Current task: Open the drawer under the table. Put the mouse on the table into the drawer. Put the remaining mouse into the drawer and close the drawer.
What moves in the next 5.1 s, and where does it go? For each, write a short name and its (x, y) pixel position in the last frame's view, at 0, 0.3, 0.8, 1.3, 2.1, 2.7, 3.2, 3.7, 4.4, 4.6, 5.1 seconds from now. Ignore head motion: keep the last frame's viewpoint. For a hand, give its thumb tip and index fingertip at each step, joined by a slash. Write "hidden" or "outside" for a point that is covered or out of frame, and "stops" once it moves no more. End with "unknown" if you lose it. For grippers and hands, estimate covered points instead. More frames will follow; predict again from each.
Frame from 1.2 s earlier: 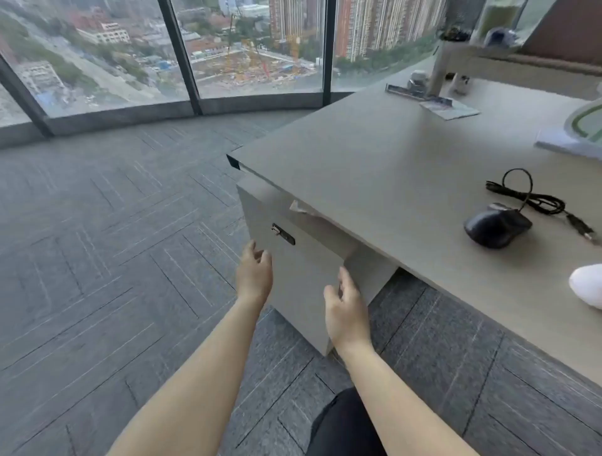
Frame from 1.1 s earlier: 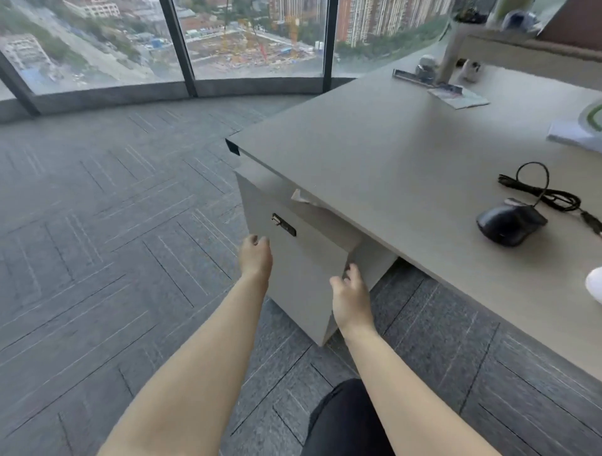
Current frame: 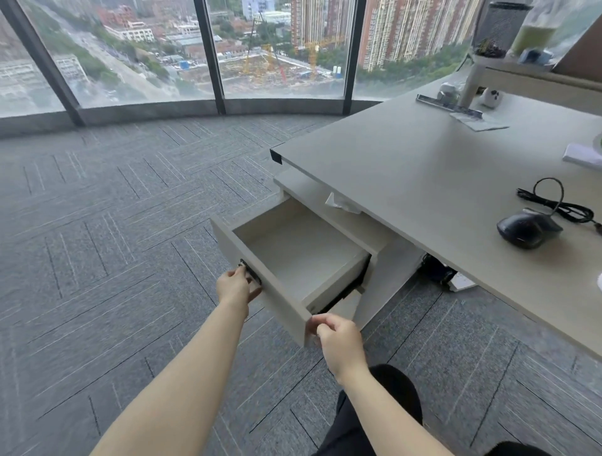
beige cabinet drawer: (290, 259) (267, 282) (257, 293) (265, 281) stops
black wired mouse: (529, 228) (529, 228) (529, 228) (529, 228) (492, 86) (254, 239) (258, 271) (257, 282) stops
pinkish-white wireless mouse: (599, 281) (599, 281) (599, 281) (599, 281) (543, 204) (305, 252) (296, 271) (306, 279) stops
black wired mouse: hidden hidden outside outside outside outside outside outside outside outside (558, 112)
left hand: (246, 270)/(248, 271) (197, 299)/(203, 299) (182, 280)/(177, 273) (539, 227)/(530, 191) (499, 102)/(486, 61) (260, 245)/(250, 231) (264, 265)/(247, 261) (435, 196)/(439, 190) outside outside (571, 137)/(540, 75)
right hand: (321, 329)/(304, 324) (276, 371)/(255, 375) (308, 335)/(292, 332) outside (535, 218)/(562, 182) (305, 253)/(308, 240) (306, 272)/(304, 254) (508, 206)/(493, 202) outside outside outside

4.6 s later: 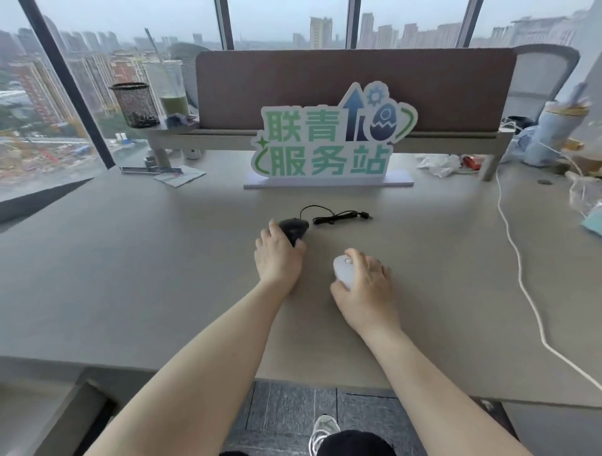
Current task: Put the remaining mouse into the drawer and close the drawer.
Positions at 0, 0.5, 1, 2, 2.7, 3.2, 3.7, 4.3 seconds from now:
beige cabinet drawer: (47, 421) (47, 421) (47, 421) (47, 421) outside outside outside outside
black wired mouse: (292, 231) (30, 221) outside outside outside outside hidden hidden
white wireless mouse: (346, 271) (161, 294) outside outside outside outside hidden hidden
left hand: (296, 240)/(271, 220) (12, 256)/outside outside outside outside outside outside outside/(9, 385)
right hand: (341, 284)/(349, 255) (167, 294)/(180, 242) outside outside outside outside (44, 431)/(105, 380) (75, 400)/(116, 369)

